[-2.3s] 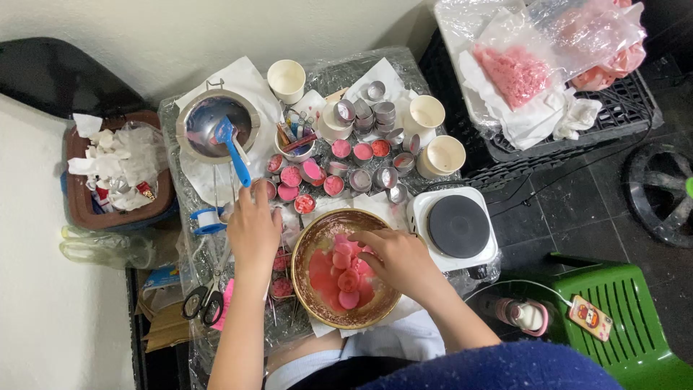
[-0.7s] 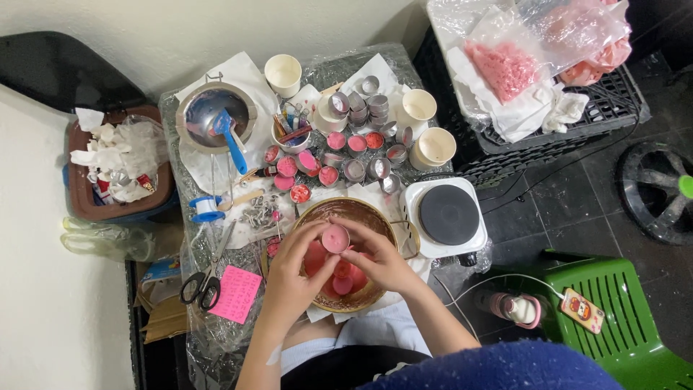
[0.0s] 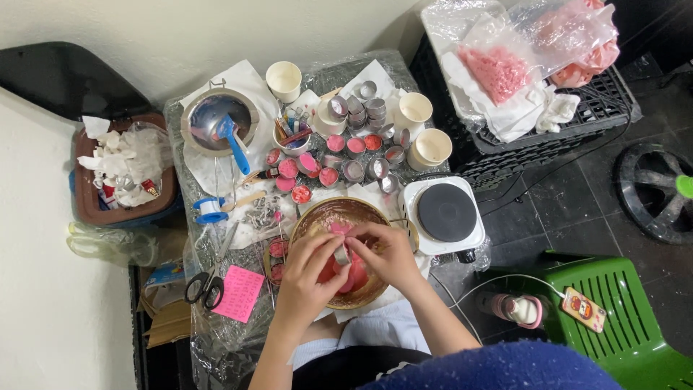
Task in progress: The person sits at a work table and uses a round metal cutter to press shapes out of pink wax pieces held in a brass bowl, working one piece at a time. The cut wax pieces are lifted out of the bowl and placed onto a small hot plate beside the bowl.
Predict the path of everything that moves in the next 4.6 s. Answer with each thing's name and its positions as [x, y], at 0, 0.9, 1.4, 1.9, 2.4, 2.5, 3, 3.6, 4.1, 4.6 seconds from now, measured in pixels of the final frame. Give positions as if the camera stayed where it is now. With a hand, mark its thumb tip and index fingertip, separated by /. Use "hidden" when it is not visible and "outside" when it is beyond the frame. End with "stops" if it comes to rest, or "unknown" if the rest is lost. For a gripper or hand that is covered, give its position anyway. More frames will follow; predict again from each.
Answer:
metal tealight cup with pink wax: [341, 255] [337, 258] [337, 257] [328, 244] [326, 245] [326, 245] [331, 255] [289, 257] [246, 265] [272, 258]
left hand: [347, 264]/[340, 236] [341, 271]/[337, 241] [339, 271]/[333, 243] [335, 255]/[321, 229] [330, 258]/[315, 232] [330, 258]/[318, 230] [339, 268]/[329, 235] [302, 268]/[290, 241] [262, 259]/[258, 251] [280, 248]/[271, 243]
right hand: [350, 242]/[350, 236] [348, 256]/[349, 247] [355, 247]/[353, 246] [358, 245]/[351, 231] [342, 261]/[343, 246] [342, 259]/[343, 247] [348, 248]/[344, 250] [353, 250]/[351, 243] [348, 261]/[346, 237] [344, 266]/[341, 250]

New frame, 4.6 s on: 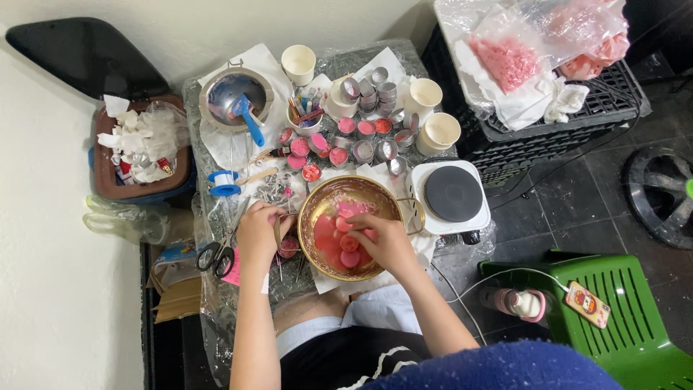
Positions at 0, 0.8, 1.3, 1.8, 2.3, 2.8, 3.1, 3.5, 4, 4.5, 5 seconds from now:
metal tealight cup with pink wax: [284, 225] [325, 212] [323, 214] [327, 214] [327, 217] [328, 224] [325, 224] [325, 231] [320, 227] [318, 233] [309, 232]
thin metal pin: hidden hidden [369, 206] [357, 216] [342, 226] [341, 232] [340, 232] [339, 233] [337, 234] [338, 234] hidden
left hand: [292, 219]/[283, 214] [349, 218]/[343, 205] [324, 225]/[321, 200] [318, 218]/[332, 200] [318, 224]/[330, 203] [334, 236]/[334, 212] [334, 236]/[329, 210] [338, 235]/[330, 218] [315, 236]/[319, 209] [335, 240]/[322, 215] [303, 233]/[318, 219]
right hand: [353, 235]/[350, 220] [361, 209]/[356, 202] [387, 206]/[375, 209] [362, 227]/[367, 197] [352, 235]/[347, 224] [350, 236]/[346, 230] [348, 240]/[344, 232] [351, 239]/[347, 232] [349, 240]/[345, 234] [350, 239]/[347, 232] [359, 233]/[357, 224]

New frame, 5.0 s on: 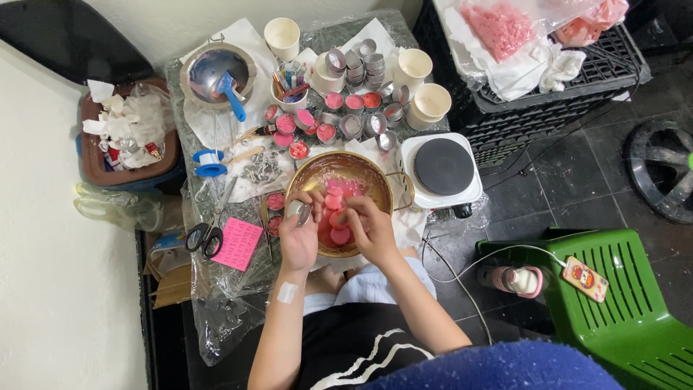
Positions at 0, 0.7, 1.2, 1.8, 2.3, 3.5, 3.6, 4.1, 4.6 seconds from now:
metal tealight cup with pink wax: [299, 212] [318, 201] [323, 204] [316, 202] [316, 202] [323, 217] [322, 219] [320, 223] [315, 220]
left hand: [292, 213]/[308, 200] [310, 210]/[315, 186] [327, 215]/[322, 190] [322, 211]/[316, 187] [323, 211]/[316, 187] [342, 213]/[337, 205] [341, 211]/[337, 205] [340, 209]/[332, 207] [330, 214]/[325, 213]
right hand: [350, 213]/[347, 204] [356, 205]/[352, 199] [345, 208]/[345, 205] [352, 205]/[357, 201] [354, 207]/[366, 214] [351, 210]/[352, 209] [349, 211]/[351, 211] [350, 208]/[353, 209] [356, 209]/[357, 204]

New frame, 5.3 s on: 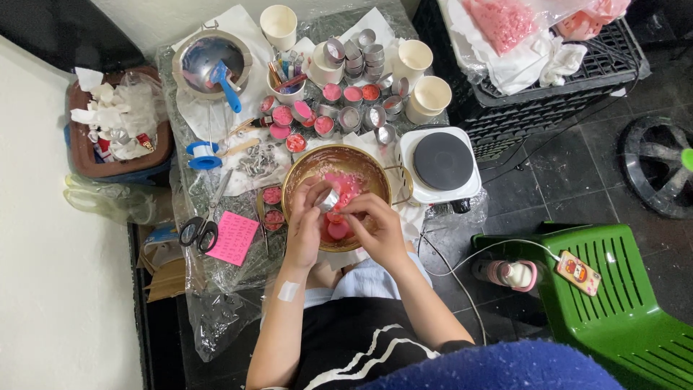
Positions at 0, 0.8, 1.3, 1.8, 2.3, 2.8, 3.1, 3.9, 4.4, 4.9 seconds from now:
metal tealight cup with pink wax: [327, 199] [331, 203] [327, 206] [330, 206] [331, 208] [335, 212] [331, 211] [327, 212] stops
left hand: [318, 210]/[317, 179] [337, 219]/[313, 186] [336, 219]/[315, 193] [339, 220]/[316, 207] [341, 223]/[315, 189] [344, 225]/[333, 201] [343, 225]/[329, 194] [340, 222]/[325, 202] [343, 224]/[330, 212] [338, 227]/[320, 199]
right hand: [347, 218]/[344, 210] [351, 219]/[345, 210] [349, 221]/[344, 211] [351, 218]/[348, 213] [360, 211]/[358, 203] [352, 223]/[350, 215] [353, 223]/[349, 216] [347, 224]/[342, 215] stops

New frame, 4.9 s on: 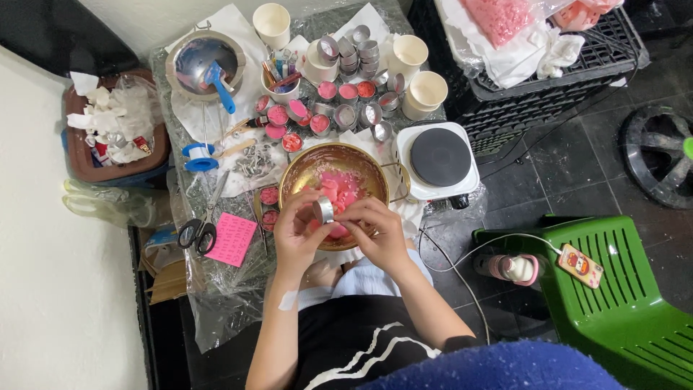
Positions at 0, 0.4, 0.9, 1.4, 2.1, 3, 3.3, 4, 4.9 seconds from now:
left hand: [336, 225]/[317, 197] [340, 223]/[322, 198] [347, 225]/[334, 207] [326, 214]/[316, 190] [335, 221]/[314, 189] [335, 217]/[320, 188] [337, 220]/[322, 191] [337, 224]/[326, 192] [324, 214]/[309, 186]
right hand: [344, 224]/[340, 217] [348, 221]/[342, 215] [356, 217]/[350, 207] [363, 208]/[354, 199] [351, 215]/[349, 194] [344, 219]/[342, 210] [346, 218]/[344, 210] [350, 220]/[345, 213] [347, 210]/[352, 205]

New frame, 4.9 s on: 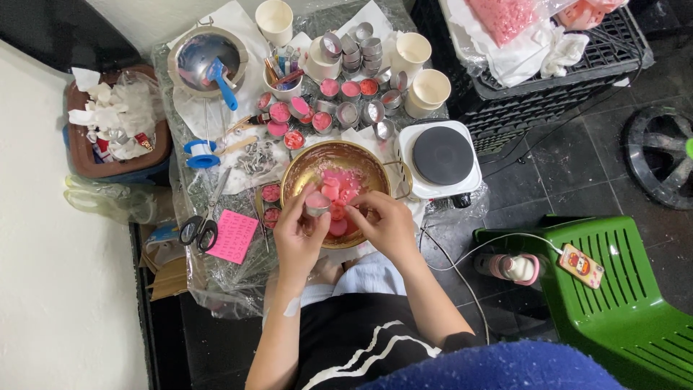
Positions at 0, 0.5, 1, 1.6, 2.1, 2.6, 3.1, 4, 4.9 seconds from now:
metal tealight cup with pink wax: [317, 204] [326, 207] [323, 210] [317, 199] [325, 204] [323, 211] [321, 212] [318, 208] [329, 215]
left hand: [325, 213]/[310, 185] [334, 218]/[312, 192] [333, 216]/[326, 196] [320, 213]/[314, 183] [332, 219]/[320, 188] [333, 223]/[321, 197] [331, 223]/[315, 202] [308, 214]/[316, 191] [315, 214]/[336, 201]
right hand: [349, 209]/[354, 204] [342, 220]/[346, 211] [357, 208]/[340, 201] [352, 206]/[348, 195] [344, 219]/[345, 210] [342, 224]/[342, 217] [341, 222]/[342, 216] [342, 221]/[350, 218] [346, 222]/[343, 217]

